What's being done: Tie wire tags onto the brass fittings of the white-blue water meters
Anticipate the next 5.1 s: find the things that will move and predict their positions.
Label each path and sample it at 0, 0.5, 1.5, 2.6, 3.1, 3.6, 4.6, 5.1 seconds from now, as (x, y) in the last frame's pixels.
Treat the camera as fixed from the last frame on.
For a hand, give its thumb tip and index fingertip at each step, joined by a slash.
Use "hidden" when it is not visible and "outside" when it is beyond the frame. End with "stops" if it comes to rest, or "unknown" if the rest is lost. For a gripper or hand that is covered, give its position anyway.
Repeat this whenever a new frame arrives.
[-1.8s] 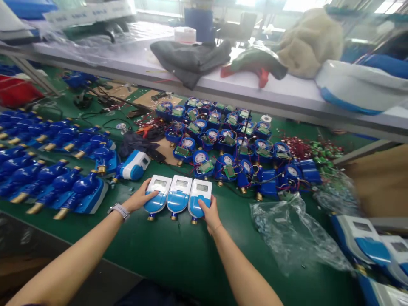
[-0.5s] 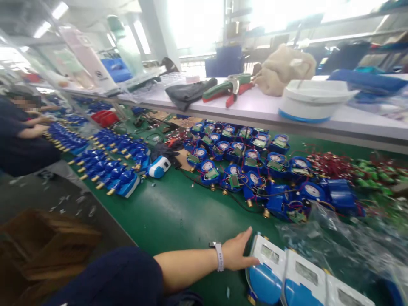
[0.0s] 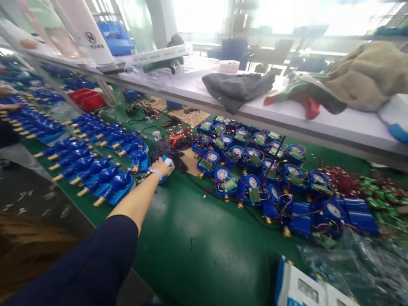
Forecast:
white-blue water meter: (166, 167) (185, 198) (262, 277) (267, 280) stops
bunch of wire tags: hidden hidden hidden hidden hidden (179, 296) outside outside
left hand: (172, 167)/(161, 158) (184, 192)/(184, 177) (258, 282)/(248, 267) (186, 295)/(188, 286) (144, 186)/(150, 173) (150, 200)/(152, 201) (196, 296)/(201, 305) outside

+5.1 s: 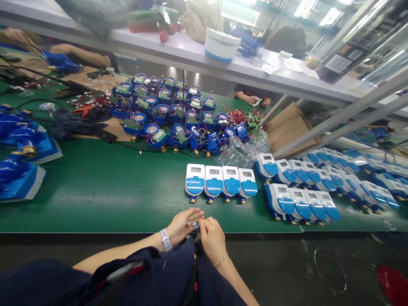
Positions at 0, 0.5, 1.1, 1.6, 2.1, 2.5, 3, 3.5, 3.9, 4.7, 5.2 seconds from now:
bunch of wire tags: (194, 224) (248, 232) (253, 230) (243, 230) (240, 224) (240, 218) (239, 222) (243, 226) hidden hidden hidden
green wire tag: hidden hidden (257, 215) (271, 206) (266, 206) (250, 198) (254, 210) (256, 218) stops
left hand: (194, 208)/(199, 210) (248, 209)/(248, 214) (252, 207)/(252, 211) (246, 221)/(245, 217) (239, 202)/(244, 209) (243, 197)/(242, 197) (249, 205)/(245, 207) (256, 211)/(252, 213) stops
right hand: (202, 221)/(198, 226) (251, 227)/(252, 226) (263, 216)/(262, 220) (276, 206)/(279, 212) (270, 204)/(272, 209) (258, 199)/(259, 204) (259, 211)/(258, 215) (256, 221)/(251, 215) (255, 220)/(259, 218) (255, 218)/(258, 220) (255, 218)/(255, 218)

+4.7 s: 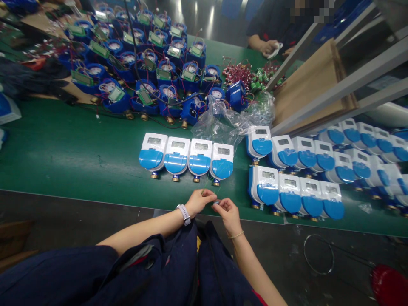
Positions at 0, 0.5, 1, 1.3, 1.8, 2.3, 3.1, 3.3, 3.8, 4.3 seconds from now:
right hand: (215, 205)/(221, 206) (215, 204)/(218, 204) (217, 202)/(218, 198) (217, 202)/(217, 198) (218, 202)/(218, 198) (219, 202)/(219, 198) (220, 201)/(219, 197) stops

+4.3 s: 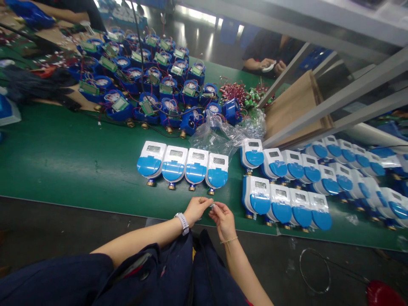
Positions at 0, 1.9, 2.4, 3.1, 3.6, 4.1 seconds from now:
green wire tag: (212, 206) hidden hidden (208, 192) stops

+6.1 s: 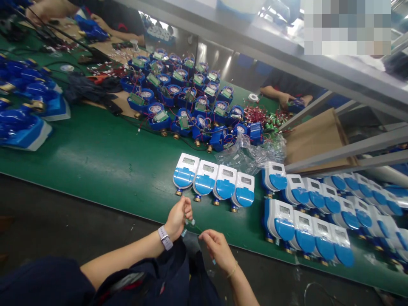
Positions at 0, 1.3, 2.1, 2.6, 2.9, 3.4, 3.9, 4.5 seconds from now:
bunch of wire tags: (188, 224) (210, 232) (205, 227) (204, 226) hidden hidden hidden hidden
green wire tag: (203, 241) (224, 230) (224, 202) (224, 202) (224, 202) (220, 201) (219, 224) (217, 224)
left hand: (185, 194)/(189, 202) (221, 200)/(224, 205) (217, 199)/(215, 200) (216, 199)/(215, 199) unknown
right hand: (203, 233)/(200, 241) (230, 227)/(228, 220) (232, 204)/(232, 209) (231, 204)/(232, 210) (232, 204)/(232, 210) (222, 198)/(221, 203) (221, 226)/(217, 224) (217, 226)/(217, 222)

